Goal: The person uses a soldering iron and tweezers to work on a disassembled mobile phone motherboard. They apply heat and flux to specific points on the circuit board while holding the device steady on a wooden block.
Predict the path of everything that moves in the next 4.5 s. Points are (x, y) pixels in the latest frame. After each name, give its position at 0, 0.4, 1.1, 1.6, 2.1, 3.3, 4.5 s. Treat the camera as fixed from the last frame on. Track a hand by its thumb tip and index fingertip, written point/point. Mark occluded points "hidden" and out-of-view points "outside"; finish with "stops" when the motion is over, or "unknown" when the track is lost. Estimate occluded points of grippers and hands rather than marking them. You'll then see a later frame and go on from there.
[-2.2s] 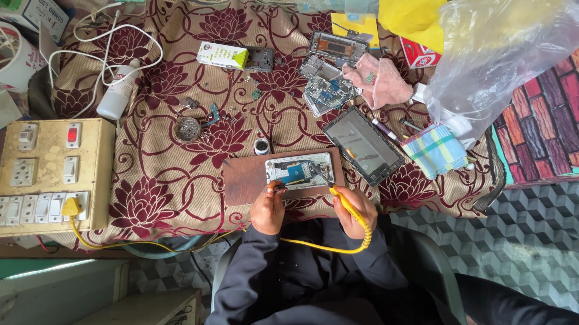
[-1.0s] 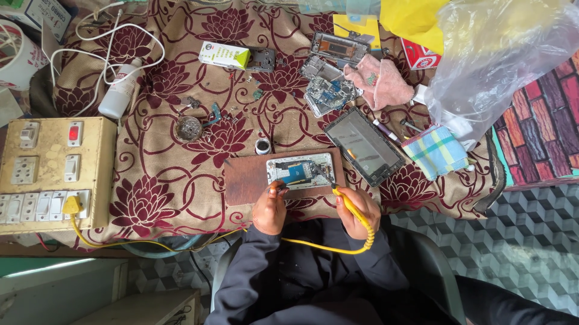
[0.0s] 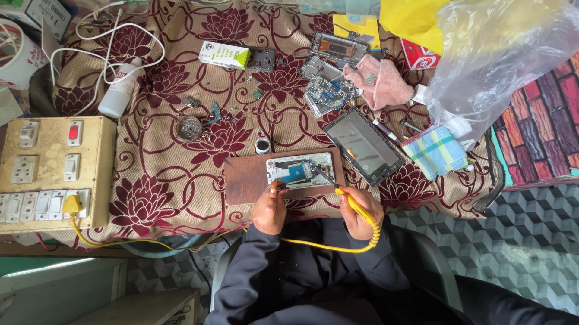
yellow soldering iron: (348, 199) (347, 198) (346, 199) (347, 199) (359, 179) (373, 167) (355, 183)
right hand: (341, 194)/(345, 186) (341, 194)/(344, 186) (340, 194)/(344, 187) (340, 194)/(344, 187) (356, 175)/(358, 173) (382, 159)/(378, 160) (348, 177)/(352, 176)

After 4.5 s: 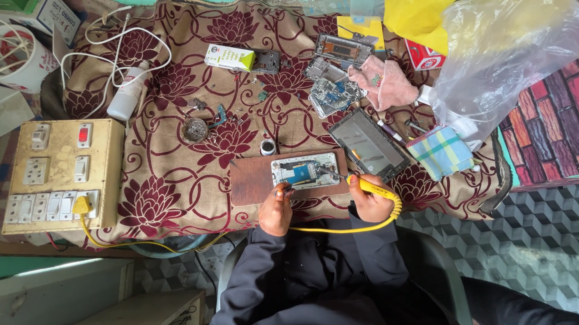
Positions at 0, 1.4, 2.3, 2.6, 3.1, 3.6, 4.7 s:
yellow soldering iron: (359, 183) (338, 195) (321, 203) (323, 203) (321, 203) (320, 202) (373, 166)
thin metal hand tool: (288, 188) (250, 166) (289, 186) (290, 186) (291, 187) (292, 189) (242, 144)
small white flux jar: (268, 147) (279, 152) (294, 171) (294, 171) (294, 169) (295, 169) (258, 134)
left hand: (284, 191)/(279, 187) (282, 160)/(254, 136) (296, 180)/(273, 166) (296, 180)/(274, 167) (295, 180)/(276, 169) (297, 180)/(285, 170) (258, 137)/(239, 130)
right hand: (351, 178)/(356, 177) (331, 192)/(341, 183) (313, 200)/(317, 195) (315, 200)/(319, 195) (314, 199)/(318, 196) (314, 197)/(318, 195) (375, 160)/(372, 162)

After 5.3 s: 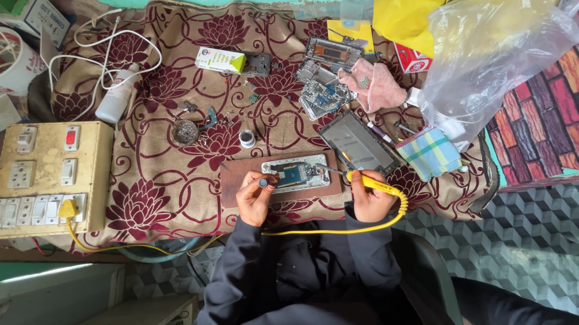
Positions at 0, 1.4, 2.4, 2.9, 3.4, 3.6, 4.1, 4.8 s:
yellow soldering iron: (360, 179) (344, 183) (340, 185) stops
thin metal hand tool: (266, 181) (270, 188) (271, 189) (275, 190) (274, 200) (273, 194) stops
left hand: (274, 184)/(274, 180) (274, 187)/(276, 186) (275, 187)/(277, 185) (276, 189)/(279, 187) (272, 196)/(278, 190) (273, 192)/(277, 188) (273, 190)/(276, 187) (277, 194)/(279, 190)
right hand: (354, 172)/(358, 174) (336, 178)/(341, 174) (332, 180)/(337, 176) stops

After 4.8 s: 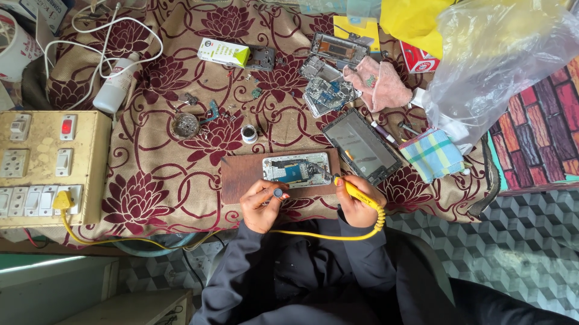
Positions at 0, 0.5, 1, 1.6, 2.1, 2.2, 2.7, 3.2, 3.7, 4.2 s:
yellow soldering iron: (346, 186) (346, 186) (347, 188) (346, 187) (347, 187) (347, 187) (349, 187) (362, 169) (355, 170) (348, 177)
left hand: (282, 192)/(284, 188) (278, 188)/(280, 186) (274, 187)/(277, 186) (275, 187)/(279, 185) (278, 186)/(274, 176) (277, 186)/(276, 178) (278, 185)/(273, 179) (281, 186)/(277, 180) (281, 186)/(274, 177) (276, 184)/(272, 176)
right hand: (338, 179)/(345, 177) (338, 180)/(345, 178) (339, 181)/(346, 178) (337, 181)/(345, 178) (339, 180)/(346, 178) (339, 180)/(347, 178) (340, 181)/(346, 179) (362, 162)/(360, 165) (347, 166)/(350, 168) (339, 171)/(344, 172)

